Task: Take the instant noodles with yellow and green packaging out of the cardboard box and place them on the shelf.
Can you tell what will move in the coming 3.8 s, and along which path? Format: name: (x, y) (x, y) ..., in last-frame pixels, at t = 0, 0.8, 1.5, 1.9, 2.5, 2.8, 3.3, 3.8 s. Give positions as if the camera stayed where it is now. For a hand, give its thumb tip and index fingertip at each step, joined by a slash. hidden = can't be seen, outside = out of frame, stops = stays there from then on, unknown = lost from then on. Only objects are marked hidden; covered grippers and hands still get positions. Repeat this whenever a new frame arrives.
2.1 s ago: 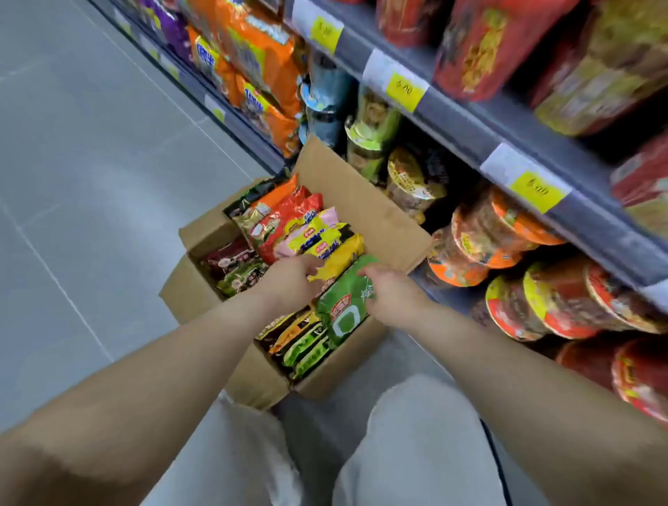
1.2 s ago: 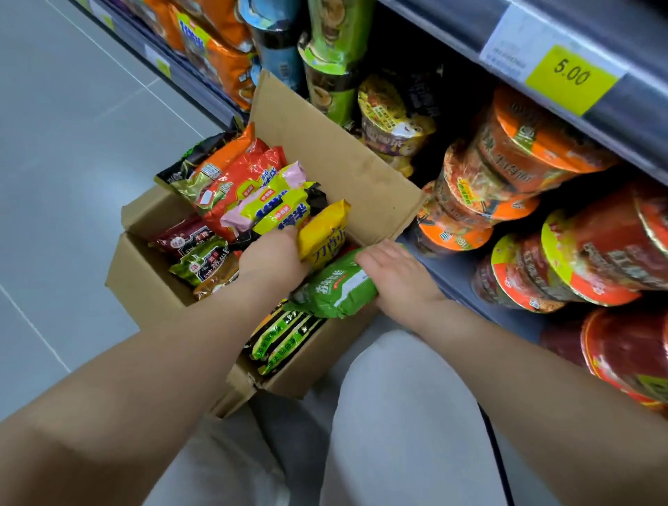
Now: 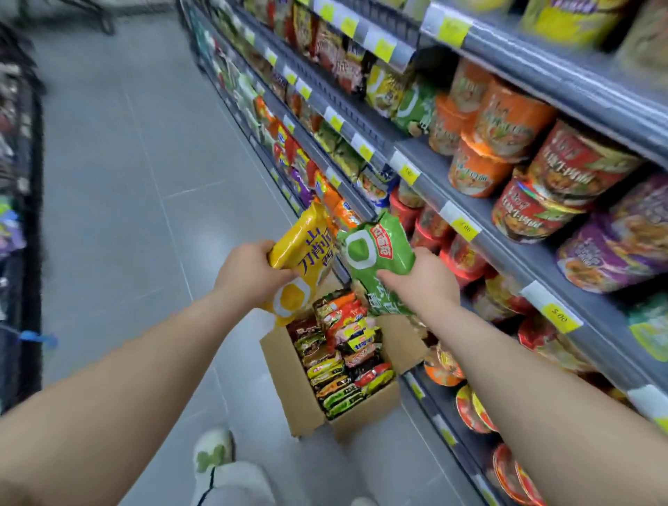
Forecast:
yellow noodle packet: (301, 261) (224, 121) (314, 88) (353, 97) (358, 101) (360, 94) (379, 89) (377, 98)
green noodle packet: (378, 261) (284, 133) (328, 106) (362, 116) (378, 118) (386, 114) (405, 107) (403, 110)
left hand: (298, 269)/(284, 260) (199, 121)/(203, 108) (277, 82)/(294, 59) (317, 85)/(334, 68) (324, 84)/(333, 78) (326, 116)/(342, 96) (353, 112)/(367, 98) (305, 109)/(318, 105)
right hand: (377, 269)/(403, 264) (289, 152)/(299, 130) (318, 119)/(325, 105) (351, 125)/(357, 113) (358, 123)/(369, 124) (351, 128)/(372, 115) (373, 115)/(395, 111) (312, 128)/(328, 126)

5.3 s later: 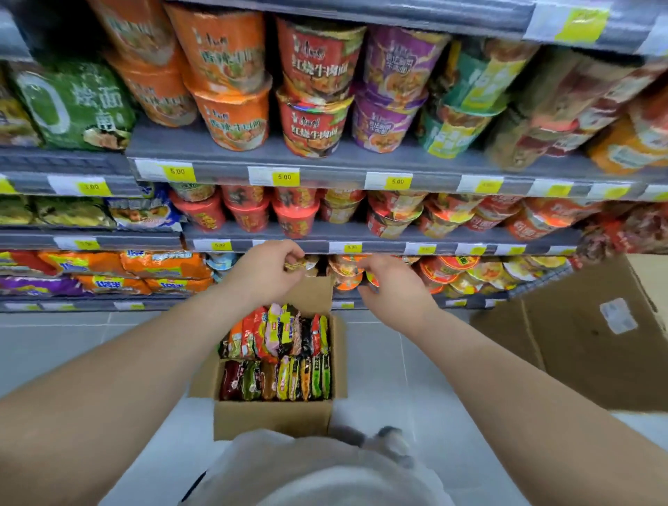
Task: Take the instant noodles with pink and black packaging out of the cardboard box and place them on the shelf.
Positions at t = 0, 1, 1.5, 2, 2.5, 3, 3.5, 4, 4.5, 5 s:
pink noodle packet: (273, 329) (273, 329) (276, 326) (284, 318) (268, 327) (231, 351) outside outside outside outside
black noodle packet with yellow label: (287, 329) (287, 329) (299, 339) (311, 336) (314, 312) (308, 291) (91, 455) outside outside outside
left hand: (303, 266)/(301, 253) (274, 344)/(264, 339) (279, 343)/(268, 331) (287, 333)/(274, 327) (272, 334)/(250, 328) (245, 364)/(206, 373) outside outside outside outside
right hand: (363, 280)/(357, 258) (304, 317)/(291, 308) (309, 328)/(285, 322) (324, 322)/(316, 321) (319, 311)/(323, 298) (310, 289)/(320, 279) (108, 428)/(138, 398) outside outside outside

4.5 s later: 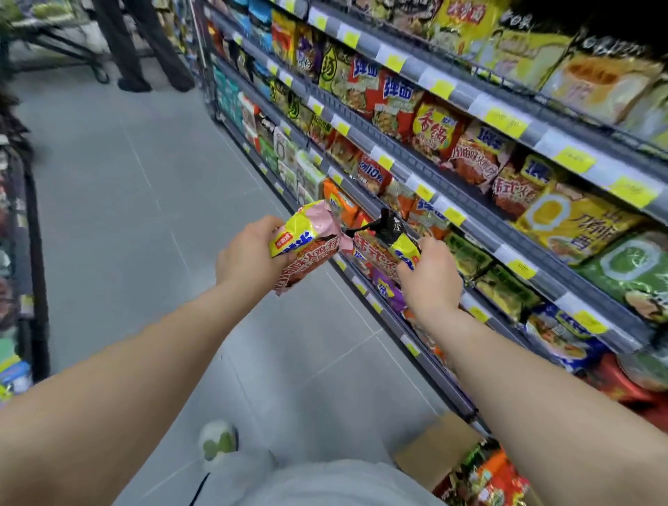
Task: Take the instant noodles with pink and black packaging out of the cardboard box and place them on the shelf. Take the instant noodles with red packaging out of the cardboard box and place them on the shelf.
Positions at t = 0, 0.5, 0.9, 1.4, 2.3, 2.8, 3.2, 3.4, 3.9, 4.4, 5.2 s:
pink noodle packet: (308, 242) (360, 167) (418, 157) (447, 163) (458, 147) stops
black noodle packet with yellow label: (386, 245) (416, 214) (469, 196) (487, 197) (509, 188) stops
left hand: (294, 252)/(285, 230) (340, 172)/(349, 155) (390, 160)/(410, 145) (422, 155)/(440, 150) (440, 186)/(457, 170) (446, 183)/(462, 166) (430, 192)/(447, 184) (440, 225)/(461, 219) outside outside outside
right hand: (403, 260)/(416, 250) (416, 246)/(431, 225) (466, 225)/(481, 200) (490, 215)/(499, 198) (474, 198)/(501, 188) (468, 194)/(494, 188) (453, 208)/(474, 207) (463, 247)/(483, 247) outside outside outside

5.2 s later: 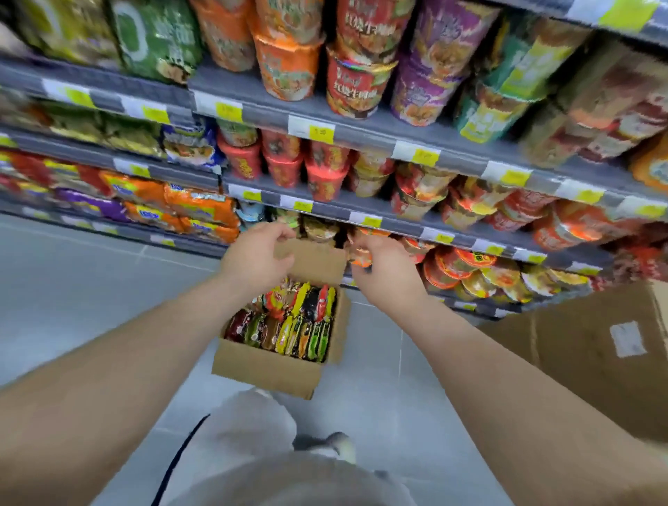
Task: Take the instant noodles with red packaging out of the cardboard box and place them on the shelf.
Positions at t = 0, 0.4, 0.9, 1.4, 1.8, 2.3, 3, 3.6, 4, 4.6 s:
red noodle packet with blue lettering: hidden (262, 280) (262, 280) (270, 282) (275, 281) (281, 278) (270, 303) outside outside outside
red noodle packet with yellow center: (277, 298) (277, 298) (277, 298) (284, 294) (296, 299) (304, 291) (329, 283) outside outside outside
left hand: (292, 254)/(294, 235) (242, 250)/(236, 242) (258, 296)/(251, 290) (266, 298)/(258, 288) (277, 293)/(258, 286) (281, 292)/(269, 276) (265, 320)/(232, 303) outside outside outside
right hand: (360, 265)/(354, 241) (302, 251)/(297, 239) (288, 288)/(281, 272) (297, 293)/(275, 281) (310, 296)/(302, 292) (313, 294)/(313, 282) (330, 277)/(338, 261) (21, 358)/(46, 327) outside outside

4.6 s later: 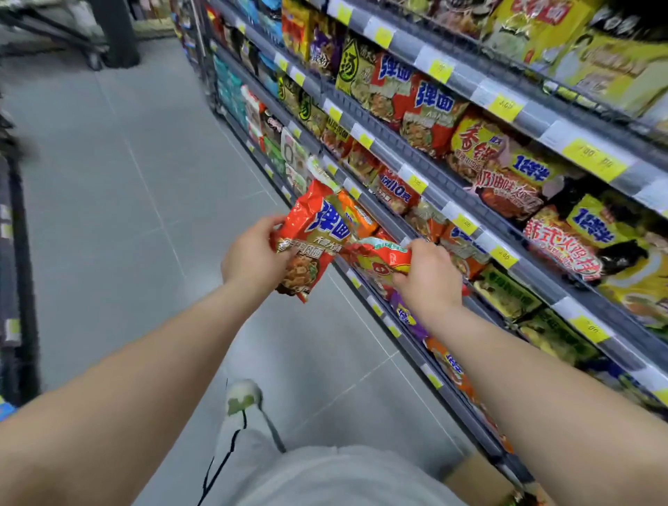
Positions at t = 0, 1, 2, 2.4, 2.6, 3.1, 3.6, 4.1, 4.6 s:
red noodle packet with blue lettering: (311, 238) (400, 119) (405, 124) (398, 127) (414, 111) (420, 115) (417, 112) (417, 112) hidden
red noodle packet with yellow center: (378, 259) (445, 160) (452, 157) (460, 163) (474, 152) (475, 154) (468, 148) (468, 148) hidden
left hand: (297, 246)/(286, 216) (371, 121)/(387, 104) (388, 109)/(404, 108) (372, 150)/(389, 140) (393, 144)/(415, 124) (411, 148)/(428, 127) (395, 136)/(416, 123) (420, 186)/(446, 180) (461, 474)/(506, 483)
right hand: (395, 272)/(410, 255) (450, 177)/(459, 153) (446, 166)/(461, 147) (418, 176)/(438, 160) (433, 162)/(459, 141) (431, 158)/(455, 152) (428, 153)/(447, 146) (428, 221)/(446, 224) outside

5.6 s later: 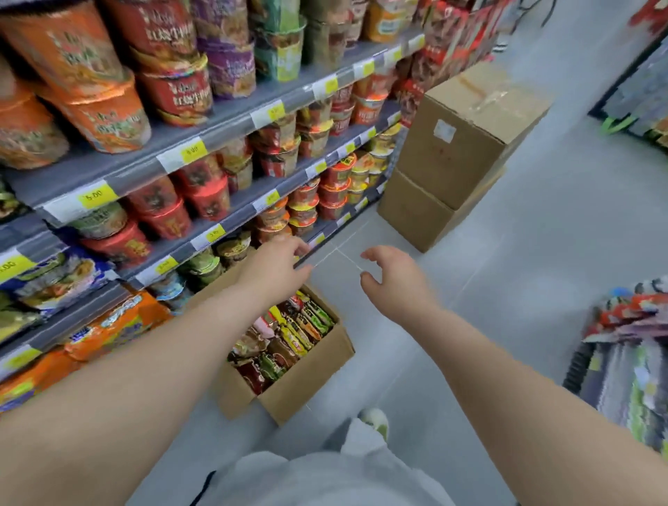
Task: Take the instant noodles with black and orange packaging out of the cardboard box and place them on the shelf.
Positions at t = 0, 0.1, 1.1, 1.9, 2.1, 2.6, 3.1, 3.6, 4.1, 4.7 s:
black and green noodle packet: hidden hidden hidden (224, 331) (221, 336) (229, 336) (241, 330) (235, 320) (298, 408) outside
orange noodle packet: hidden hidden (230, 333) (230, 333) (234, 337) (252, 332) (255, 309) (264, 275) (286, 316) outside
left hand: (309, 260)/(308, 243) (323, 249)/(319, 239) (253, 253)/(241, 256) (234, 343)/(222, 339) (235, 348)/(221, 345) (235, 346)/(223, 352) (242, 335)/(231, 343) (239, 321)/(215, 337) (306, 406)/(285, 440) outside
right hand: (365, 268)/(362, 251) (377, 249)/(372, 234) (276, 212)/(265, 216) (250, 321)/(229, 320) (252, 322)/(224, 329) (272, 316)/(252, 319) (260, 298)/(256, 290) (269, 259)/(262, 245) (307, 306)/(299, 289) outside

